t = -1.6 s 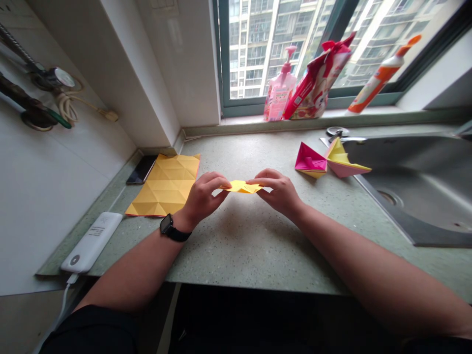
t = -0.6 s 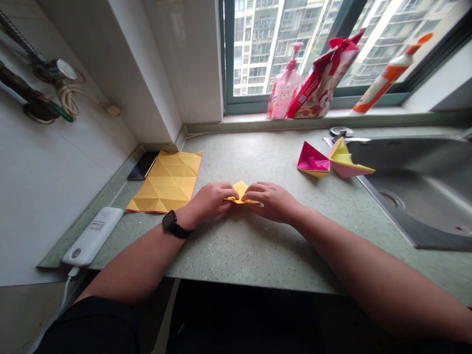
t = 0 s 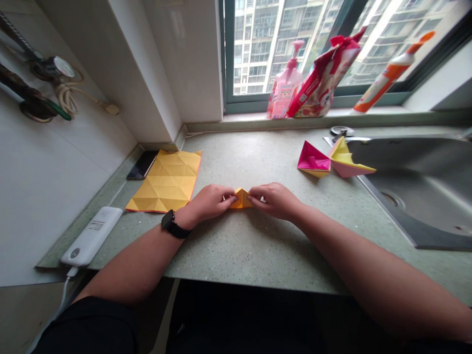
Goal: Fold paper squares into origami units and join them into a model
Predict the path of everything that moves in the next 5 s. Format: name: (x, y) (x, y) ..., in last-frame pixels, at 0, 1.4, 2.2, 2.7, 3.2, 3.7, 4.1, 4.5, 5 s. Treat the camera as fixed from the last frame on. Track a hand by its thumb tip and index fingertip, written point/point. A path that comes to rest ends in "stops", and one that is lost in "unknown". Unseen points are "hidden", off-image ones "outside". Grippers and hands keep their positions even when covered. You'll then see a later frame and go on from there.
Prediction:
left hand: (235, 199)/(233, 206) (237, 203)/(243, 205) (240, 205)/(244, 206) (239, 204)/(243, 205) (238, 204)/(243, 205) (243, 206)/(249, 207) (242, 209)/(256, 210) (239, 209)/(260, 209) (232, 207)/(243, 213)
right hand: (249, 199)/(254, 205) (247, 197)/(253, 201) (249, 202)/(255, 198) (257, 205)/(256, 195) stops

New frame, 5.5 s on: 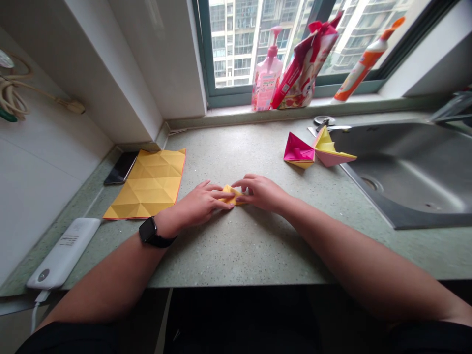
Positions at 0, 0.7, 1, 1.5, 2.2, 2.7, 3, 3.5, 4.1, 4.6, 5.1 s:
yellow folded paper boat: (232, 196) (227, 197) (225, 198) (232, 196) (231, 197) (229, 197) (230, 197) (230, 196) (227, 187) stops
left hand: (217, 206)/(235, 211) (205, 205)/(220, 211) (191, 207)/(202, 214) (229, 202)/(228, 195) (226, 205)/(226, 196) (207, 207)/(220, 197) (212, 213)/(219, 198) (226, 208)/(220, 198) (222, 193)/(224, 184) (229, 197)/(226, 173) (230, 197)/(229, 171)
right hand: (236, 199)/(231, 190) (236, 201)/(227, 196) (237, 201)/(227, 196) (236, 200)/(227, 193) (243, 202)/(236, 185) (250, 202)/(242, 181) (253, 202)/(243, 183) (242, 205)/(233, 197) (237, 195)/(230, 189) (233, 194)/(224, 177) (233, 194)/(229, 173)

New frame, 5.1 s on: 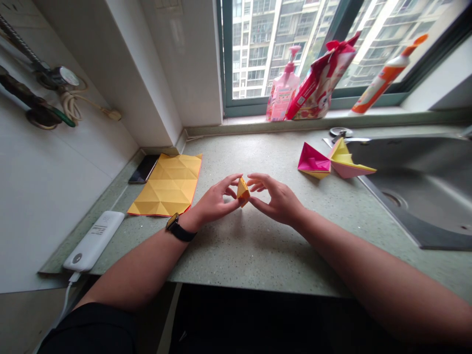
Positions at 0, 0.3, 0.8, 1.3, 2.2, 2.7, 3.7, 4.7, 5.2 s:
yellow folded paper boat: (243, 191) (244, 190) (246, 190) (248, 186) (243, 198) stops
left hand: (245, 201)/(245, 176) (244, 198)/(245, 174) (240, 195)/(244, 175) (238, 194)/(244, 180) (238, 196)/(241, 193) (239, 199)/(241, 193) (242, 208)/(244, 196) (241, 209)/(237, 211) (239, 208)/(241, 199)
right hand: (248, 198)/(245, 178) (251, 195)/(246, 183) (256, 190)/(246, 181) (261, 184)/(250, 178) (250, 195)/(242, 188) (244, 196)/(243, 195) (243, 207)/(238, 192) stops

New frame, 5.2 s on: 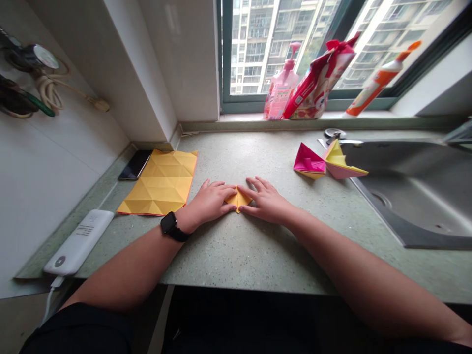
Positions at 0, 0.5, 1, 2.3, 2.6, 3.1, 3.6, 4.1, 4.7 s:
yellow folded paper boat: (238, 199) (238, 197) (237, 198) (241, 194) (241, 194) (242, 195) (241, 192) (242, 191) (247, 186)
left hand: (235, 208)/(237, 198) (235, 208)/(235, 195) (225, 196)/(231, 195) (237, 195)/(235, 195) (238, 195)/(232, 198) (239, 196)/(235, 198) (241, 199)/(237, 198) (239, 196)/(237, 199) (232, 183)/(226, 183)
right hand: (238, 210)/(236, 188) (238, 209)/(236, 187) (246, 200)/(244, 181) (245, 194)/(242, 196) (246, 193)/(243, 199) (248, 192)/(246, 198) (247, 194)/(244, 196) (248, 194)/(244, 196) (263, 179)/(260, 181)

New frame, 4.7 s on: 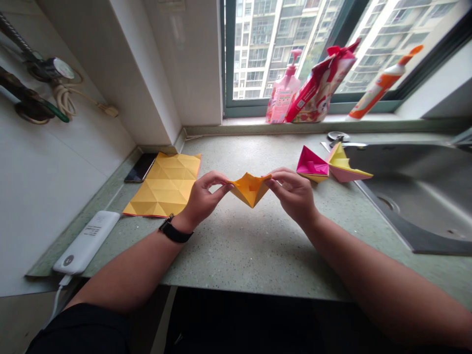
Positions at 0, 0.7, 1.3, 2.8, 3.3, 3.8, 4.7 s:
yellow folded paper boat: (250, 189) (256, 173) (247, 185) (248, 184) (250, 189) (243, 194) (238, 203)
left hand: (235, 186)/(229, 186) (224, 177)/(220, 178) (249, 214)/(252, 196) (241, 197)/(244, 197) (242, 196)/(240, 192) (246, 193)/(236, 200) (234, 195)/(230, 200)
right hand: (266, 181)/(263, 183) (286, 164)/(283, 166) (262, 183)/(259, 184) (251, 194)/(253, 171) (250, 195)/(250, 181) (250, 192)/(249, 177) (242, 201)/(238, 194)

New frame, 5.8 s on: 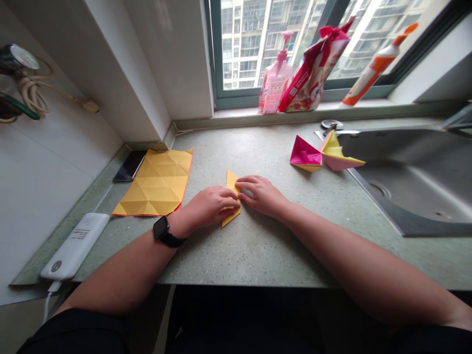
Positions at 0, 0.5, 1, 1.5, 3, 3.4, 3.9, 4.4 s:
yellow folded paper boat: (232, 198) (233, 199) (232, 198) (233, 198) (232, 196) (231, 207) stops
left hand: (236, 210)/(241, 211) (231, 203)/(234, 198) (230, 204)/(236, 198) (231, 204)/(244, 195) (233, 217)/(233, 220) (236, 217)/(234, 184) (236, 218)/(229, 178) (238, 225)/(240, 189)
right hand: (238, 195)/(232, 189) (237, 193)/(233, 190) (234, 207)/(233, 187) (244, 188)/(238, 188) (234, 196)/(235, 179) (231, 206)/(230, 183) stops

